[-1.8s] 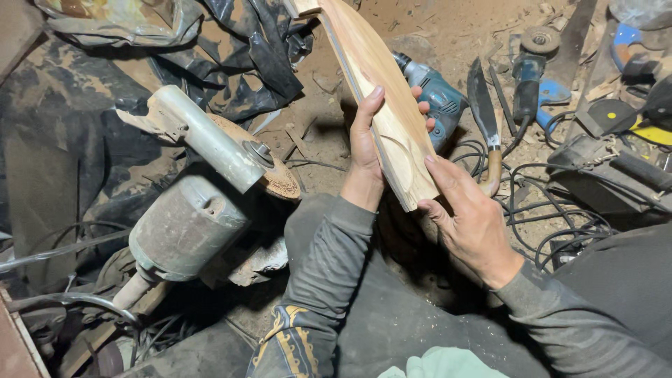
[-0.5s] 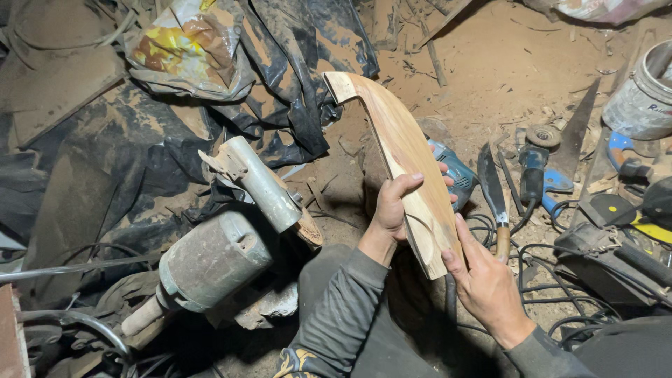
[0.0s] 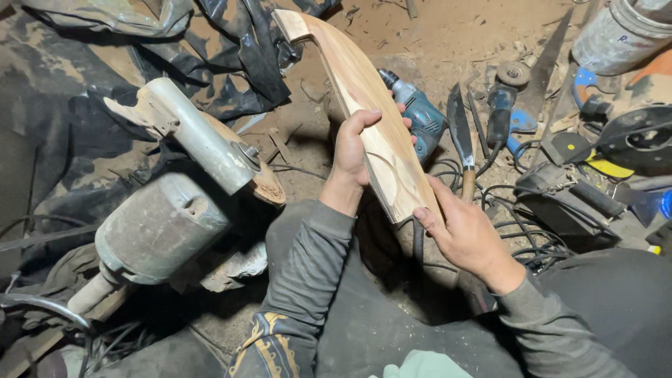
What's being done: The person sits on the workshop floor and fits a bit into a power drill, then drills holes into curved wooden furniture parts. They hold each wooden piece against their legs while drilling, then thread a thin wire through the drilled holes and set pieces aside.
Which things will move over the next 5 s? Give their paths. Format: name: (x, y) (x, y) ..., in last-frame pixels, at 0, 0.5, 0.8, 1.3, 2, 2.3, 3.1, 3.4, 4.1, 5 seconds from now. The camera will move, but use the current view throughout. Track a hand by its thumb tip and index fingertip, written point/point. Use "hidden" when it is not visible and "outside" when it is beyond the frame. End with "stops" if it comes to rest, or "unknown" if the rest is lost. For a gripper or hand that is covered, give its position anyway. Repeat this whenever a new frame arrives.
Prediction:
curved wooden piece: (375, 116) (375, 120) (367, 117) (380, 111) (440, 123) (433, 114) (405, 213) (403, 250) (346, 375) (291, 157)
left hand: (376, 113)/(398, 100) (367, 112)/(397, 85) (351, 124)/(386, 76) (374, 130)/(413, 87) (434, 114)/(449, 90) (428, 129)/(439, 114) (423, 219)/(404, 173) (422, 289)/(419, 266) (383, 359)/(385, 337) (331, 167)/(329, 129)
right hand: (421, 211)/(430, 175) (456, 198)/(429, 197) (425, 245)/(427, 226) (423, 224)/(425, 212) outside outside (514, 268)/(492, 240) (510, 278)/(490, 248) (409, 328)/(391, 299) (428, 110)/(425, 118)

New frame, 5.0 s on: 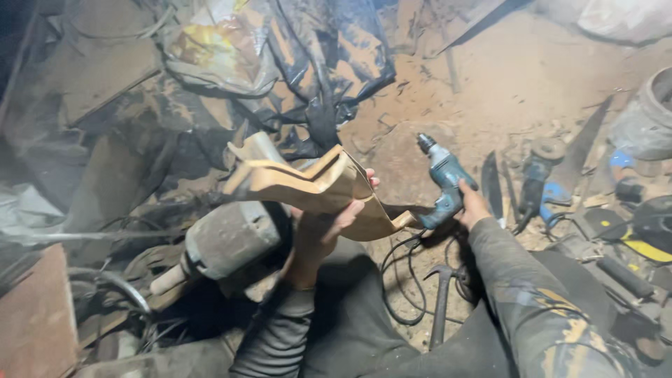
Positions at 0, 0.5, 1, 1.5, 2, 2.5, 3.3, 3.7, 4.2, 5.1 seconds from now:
curved wooden piece: (334, 194) (363, 184) (370, 174) (379, 187) (382, 190) (383, 190) (386, 195) stops
teal power drill: (449, 176) (465, 174) (554, 253) (480, 311) (470, 296) (468, 298) (468, 297) (464, 297) (463, 296) (455, 290)
left hand: (361, 204)/(362, 179) (376, 185)/(378, 169) (374, 170)/(370, 147) (394, 196)/(392, 184) (397, 203)/(395, 190) (396, 205)/(396, 194) (403, 209)/(402, 187) (402, 210)/(400, 190) (400, 211)/(398, 189) (399, 215)/(398, 190)
right hand: (456, 172)/(454, 179) (465, 173)/(454, 179) (503, 299)/(504, 274) (473, 372)/(476, 351) (472, 362)/(492, 338) (469, 369)/(489, 341) (468, 361)/(490, 326) (465, 360)/(495, 325) (463, 357)/(491, 323) (458, 344)/(471, 314)

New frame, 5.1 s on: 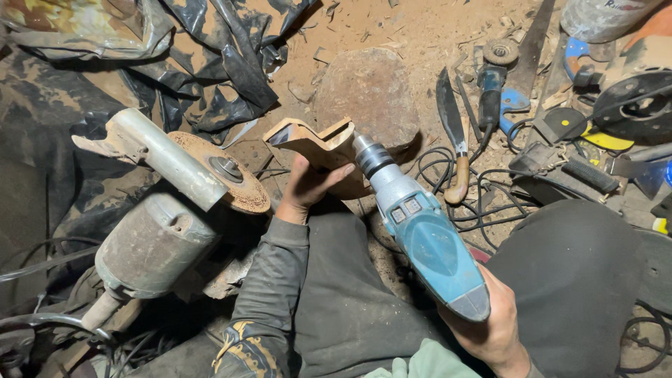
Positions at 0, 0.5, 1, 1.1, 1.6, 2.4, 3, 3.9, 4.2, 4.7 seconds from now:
curved wooden piece: (329, 154) (328, 156) (328, 156) (328, 157) (321, 155) (308, 150) (325, 196) (210, 297) (223, 309) (329, 162)
teal power drill: (426, 239) (430, 244) (430, 244) (428, 242) (429, 253) (418, 112) (381, 122) (377, 119) (379, 118) (361, 100)
left hand: (350, 170)/(343, 141) (350, 170)/(348, 160) (347, 172)/(341, 146) (347, 173)/(342, 149) (341, 168)/(335, 140) (328, 148)/(314, 130) (331, 164)/(325, 133) (199, 280)/(192, 269) (219, 284)/(214, 269) (367, 149)/(362, 133)
right hand: (438, 300)/(447, 266) (439, 305)/(446, 275) (438, 308)/(445, 279) (436, 307)/(443, 277) (436, 307)/(445, 279) (416, 137)/(402, 133) (379, 131)/(369, 132) (382, 128)/(382, 132) (386, 127)/(387, 135) (450, 114)/(479, 116)

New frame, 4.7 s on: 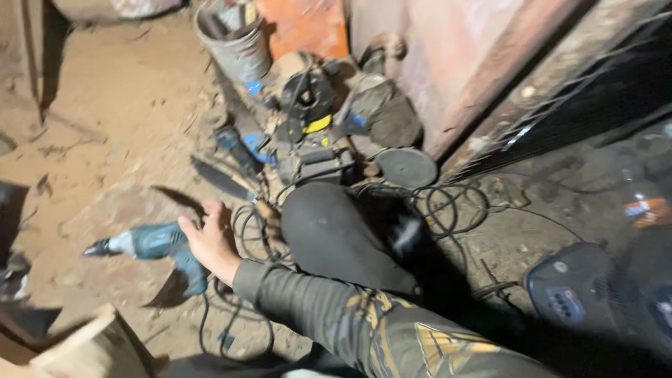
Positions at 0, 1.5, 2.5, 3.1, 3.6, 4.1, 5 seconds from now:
curved wooden piece: (89, 349) (136, 308) (137, 342) (109, 344) (154, 330) (149, 318) (136, 314)
thin metal wire: hidden (347, 194) (264, 302) (226, 299) (211, 264) (160, 231) (137, 296)
left hand: (119, 302)/(105, 293) (148, 317)/(138, 287) (114, 347)/(124, 284) (79, 349)/(77, 284) (142, 328)/(145, 276) (146, 307)/(141, 285) (41, 317)/(94, 284)
right hand: (174, 212)/(202, 191) (368, 219)/(359, 232) (209, 299)/(187, 299) (200, 283)/(177, 279) (198, 266)/(182, 261) (175, 255)/(152, 233) (153, 325)/(137, 304)

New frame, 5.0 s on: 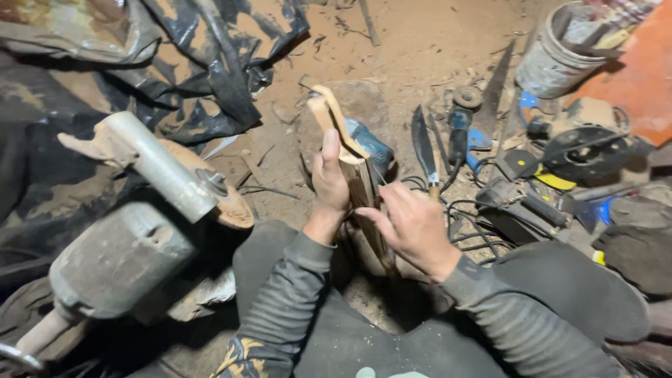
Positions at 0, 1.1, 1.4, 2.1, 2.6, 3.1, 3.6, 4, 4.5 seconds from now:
curved wooden piece: (357, 189) (347, 200) stops
left hand: (326, 136)/(353, 144) (325, 134)/(359, 178) stops
right hand: (368, 209)/(379, 188) (406, 211)/(389, 187) (408, 213)/(387, 188) (417, 210)/(392, 189) (409, 201)/(393, 197) (413, 210)/(392, 189) (412, 209)/(386, 188) (405, 210)/(385, 187) (403, 205)/(387, 191)

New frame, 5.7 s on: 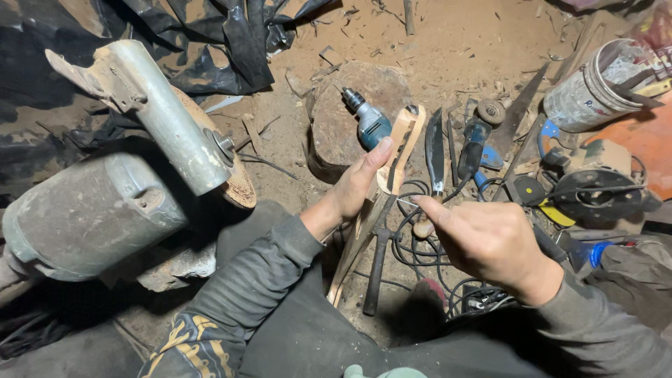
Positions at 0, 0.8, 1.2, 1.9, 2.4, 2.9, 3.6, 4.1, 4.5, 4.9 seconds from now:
curved wooden piece: (375, 210) (377, 213) (382, 217) (380, 216) (380, 216) (375, 208) (359, 153) (381, 171) (381, 123) (354, 177)
thin metal wire: (411, 204) (415, 208) (419, 208) (420, 207) (415, 206) (419, 198) (434, 147) (330, 219) (341, 133) (331, 205)
left hand: (379, 143)/(405, 165) (388, 146)/(417, 164) (395, 148)/(429, 163) (393, 148)/(427, 161) (387, 147)/(420, 156) (379, 142)/(408, 167) (347, 138)/(375, 129) (381, 156)/(396, 156) (377, 132)/(379, 117) (353, 149)/(365, 153)
right hand: (441, 224)/(422, 200) (437, 222)/(422, 206) (455, 227)/(427, 203) (441, 221)/(428, 205) (444, 222)/(427, 202) (439, 216)/(433, 190) (403, 219)/(402, 184) (442, 228)/(439, 189) (563, 242)/(576, 235) (566, 352)/(575, 354)

